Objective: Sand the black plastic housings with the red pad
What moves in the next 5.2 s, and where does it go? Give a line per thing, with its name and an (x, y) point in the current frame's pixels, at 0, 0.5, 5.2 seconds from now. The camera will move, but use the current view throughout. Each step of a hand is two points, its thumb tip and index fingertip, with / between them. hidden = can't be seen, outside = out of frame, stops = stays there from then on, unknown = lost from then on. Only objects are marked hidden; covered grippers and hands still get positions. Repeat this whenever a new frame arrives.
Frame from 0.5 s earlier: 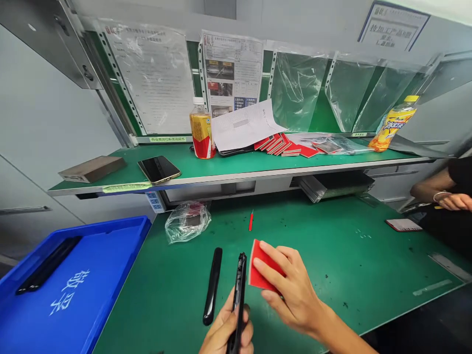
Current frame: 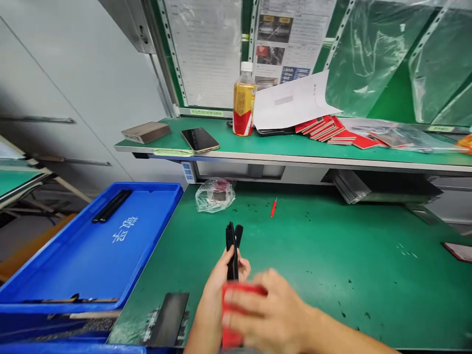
red sanding pad: (240, 313) (275, 266) (309, 274)
slim black plastic housing: (232, 265) (207, 256) hidden
left hand: (237, 248)/(237, 247) (193, 239)/(204, 227) unknown
right hand: outside/(220, 331) (286, 282)/(271, 259) (306, 280)/(309, 267)

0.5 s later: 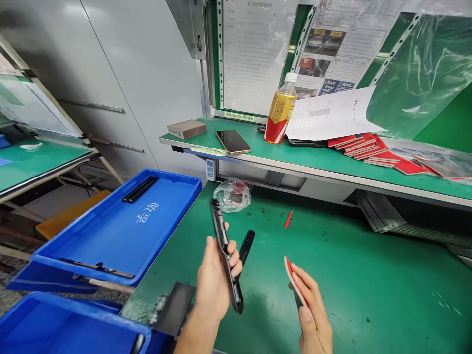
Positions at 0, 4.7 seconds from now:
red sanding pad: (296, 282) (322, 299)
right hand: (306, 303)/(292, 275) (318, 305)/(322, 292)

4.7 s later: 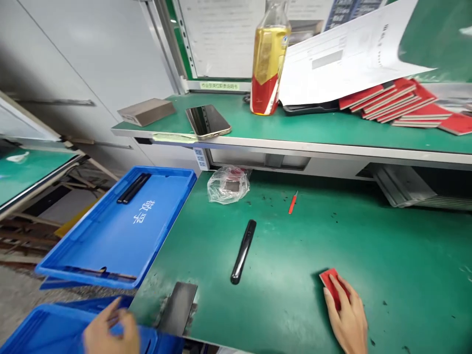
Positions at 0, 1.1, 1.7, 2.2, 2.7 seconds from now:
red sanding pad: (333, 287) (333, 315) (314, 311) (309, 305) (315, 302)
slim black plastic housing: (243, 252) (238, 289) (135, 324) (171, 282) (194, 255)
right hand: (329, 295)/(333, 278) (348, 320)/(320, 286) (309, 322)/(310, 296) (309, 320)/(310, 299) (307, 310)/(313, 290)

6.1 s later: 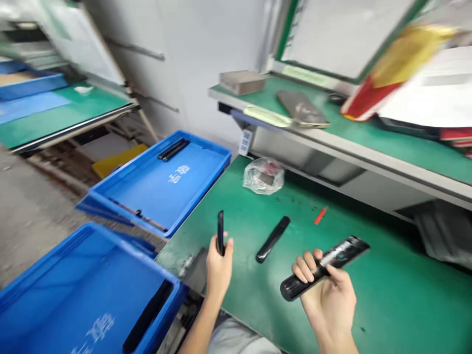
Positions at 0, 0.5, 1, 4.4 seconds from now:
red sanding pad: hidden (376, 323) (376, 323) (444, 314)
wide contoured black plastic housing: (221, 233) (263, 217) (258, 228) (258, 228)
slim black plastic housing: (324, 267) (357, 307) (323, 274) (330, 312)
left hand: (229, 243)/(225, 241) (277, 241)/(275, 228) (294, 259)/(292, 255) (326, 290)/(313, 272)
right hand: (327, 267)/(322, 265) (348, 277)/(344, 286) (298, 273)/(296, 259) (421, 323)/(421, 289)

